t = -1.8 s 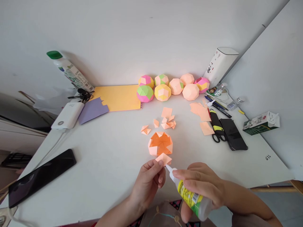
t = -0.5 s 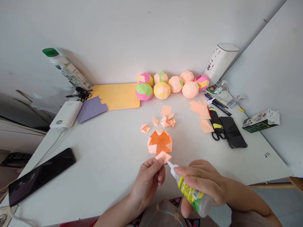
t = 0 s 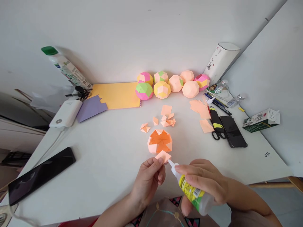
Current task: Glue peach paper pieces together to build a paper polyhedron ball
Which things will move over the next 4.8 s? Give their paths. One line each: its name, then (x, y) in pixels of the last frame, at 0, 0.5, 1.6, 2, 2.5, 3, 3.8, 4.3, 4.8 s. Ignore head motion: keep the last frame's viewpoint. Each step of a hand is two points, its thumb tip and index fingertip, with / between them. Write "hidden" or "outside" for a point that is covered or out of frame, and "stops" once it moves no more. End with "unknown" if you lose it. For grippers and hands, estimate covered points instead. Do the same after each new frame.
glue bottle with yellow-green label: (193, 192) (195, 182) (195, 150) (195, 153) (196, 159) (196, 160) stops
right hand: (179, 208)/(186, 182) (179, 203)/(188, 169) (199, 154)/(192, 144) (197, 159)/(192, 146) (196, 170)/(192, 151) (195, 172)/(192, 154) stops

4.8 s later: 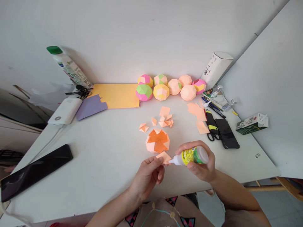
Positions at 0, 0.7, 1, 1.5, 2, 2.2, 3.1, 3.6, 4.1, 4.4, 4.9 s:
glue bottle with yellow-green label: (191, 156) (191, 160) (190, 163) (190, 163) (194, 162) (194, 162) (190, 171) stops
right hand: (189, 166)/(186, 150) (186, 172)/(186, 153) (184, 175)/(184, 155) (183, 176)/(184, 156) (191, 174)/(189, 154) (192, 173)/(190, 153) (185, 189)/(185, 160) (182, 193)/(184, 160) (183, 191)/(185, 159) (178, 196)/(183, 162) (181, 192)/(184, 161)

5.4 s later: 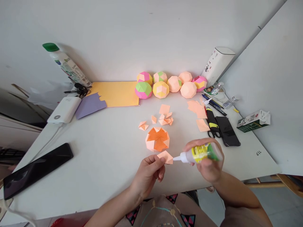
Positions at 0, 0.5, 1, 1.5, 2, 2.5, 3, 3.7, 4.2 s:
glue bottle with yellow-green label: (200, 154) (192, 141) (197, 149) (199, 155) (199, 158) (200, 155) (201, 142) (189, 127) (185, 129)
folded peach paper piece: (166, 157) (174, 172) (172, 175) (171, 174) (171, 173) (171, 174) (171, 173) (133, 131) (147, 162)
unfinished peach paper polyhedron ball: (157, 139) (157, 139) (157, 139) (157, 139) (157, 139) (157, 139) (157, 139) (157, 139) (167, 146)
left hand: (166, 157)/(160, 168) (174, 172)/(171, 175) (173, 169)/(170, 180) (171, 167)/(170, 176) (171, 167)/(170, 176) (172, 168)/(171, 177) (171, 168)/(171, 177) (131, 129)/(133, 138) (148, 155)/(150, 163)
right hand: (204, 161)/(198, 146) (201, 128)/(189, 134) (200, 150)/(192, 143) (203, 167)/(192, 150) (205, 172)/(192, 152) (203, 166)/(192, 150) (210, 140)/(197, 136) (200, 119)/(188, 123) (194, 121)/(183, 126)

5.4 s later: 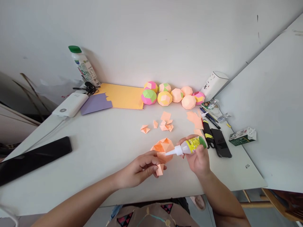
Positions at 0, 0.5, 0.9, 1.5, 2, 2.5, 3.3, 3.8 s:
glue bottle with yellow-green label: (191, 146) (179, 161) (173, 170) (174, 169) (182, 165) (186, 163) (190, 137) (186, 132)
folded peach paper piece: (160, 170) (160, 170) (161, 170) (159, 171) (156, 172) (156, 172) (156, 167) (153, 160)
unfinished peach paper polyhedron ball: (163, 150) (160, 146) (158, 144) (159, 146) (161, 148) (161, 149) (161, 146) (160, 144)
left hand: (158, 167)/(163, 175) (158, 169)/(164, 176) (159, 168)/(165, 174) (158, 168)/(163, 176) (156, 169)/(160, 177) (155, 169)/(160, 176) (155, 165)/(158, 172) (152, 158)/(153, 164)
right hand: (199, 145)/(188, 140) (176, 172)/(177, 151) (164, 186)/(171, 158) (166, 186)/(172, 159) (180, 180)/(180, 155) (184, 176)/(185, 154) (188, 137)/(191, 133) (184, 135)/(189, 139)

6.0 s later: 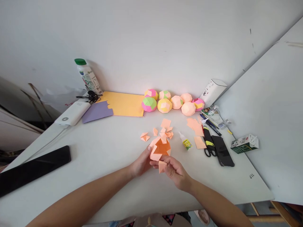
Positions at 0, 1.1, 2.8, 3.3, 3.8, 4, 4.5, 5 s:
folded peach paper piece: (162, 166) (168, 162) (168, 161) (168, 161) (167, 162) stops
unfinished peach paper polyhedron ball: (160, 149) (159, 159) hidden (160, 158) (161, 159) stops
left hand: (151, 145)/(165, 150) (158, 151)/(164, 151) unknown
right hand: (166, 167)/(158, 163) (168, 166)/(170, 164) (169, 164)/(169, 156) (169, 163)/(170, 155) (167, 164)/(169, 154) (167, 164)/(168, 154) (168, 164)/(168, 155) (167, 167)/(168, 159)

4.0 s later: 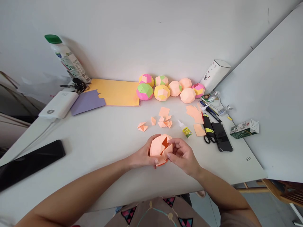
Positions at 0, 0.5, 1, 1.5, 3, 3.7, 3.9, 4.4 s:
folded peach paper piece: (167, 151) (167, 152) (167, 154) (168, 155) (166, 157) stops
unfinished peach paper polyhedron ball: (160, 149) (160, 150) (161, 151) (162, 153) (162, 155) stops
left hand: (160, 160)/(163, 135) (161, 160)/(163, 137) (160, 162)/(163, 136) (159, 177)/(165, 138) (164, 175)/(165, 138) (161, 186)/(167, 140) (161, 186)/(168, 141) (162, 183)/(166, 140)
right hand: (167, 154)/(168, 144) (168, 153)/(168, 145) (167, 156)/(168, 149) (168, 156)/(168, 148) (167, 158)/(164, 150) (165, 158)/(164, 151) stops

